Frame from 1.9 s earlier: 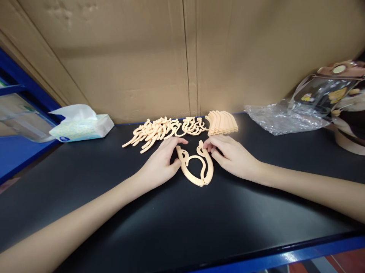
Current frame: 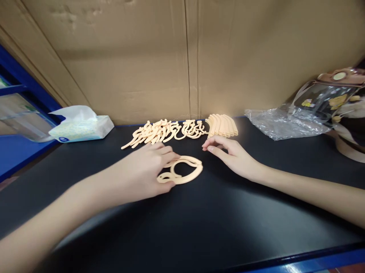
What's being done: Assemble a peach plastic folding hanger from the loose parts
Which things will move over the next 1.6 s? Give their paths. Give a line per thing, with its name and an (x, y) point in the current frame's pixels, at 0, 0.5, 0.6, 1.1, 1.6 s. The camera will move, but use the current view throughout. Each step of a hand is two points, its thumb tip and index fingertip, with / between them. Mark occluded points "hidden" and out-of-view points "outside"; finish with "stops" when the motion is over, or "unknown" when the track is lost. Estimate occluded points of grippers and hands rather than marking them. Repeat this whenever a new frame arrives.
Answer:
peach plastic folding hanger: (182, 170) (151, 159) (151, 156) stops
left hand: (172, 181)/(182, 165) (144, 164)/(155, 150) (143, 162)/(155, 149) (145, 164)/(159, 148) (195, 182)/(196, 153)
right hand: (208, 147)/(205, 149) (207, 153)/(204, 156) (207, 153)/(204, 157) (207, 155)/(204, 160) (205, 162)/(196, 152)

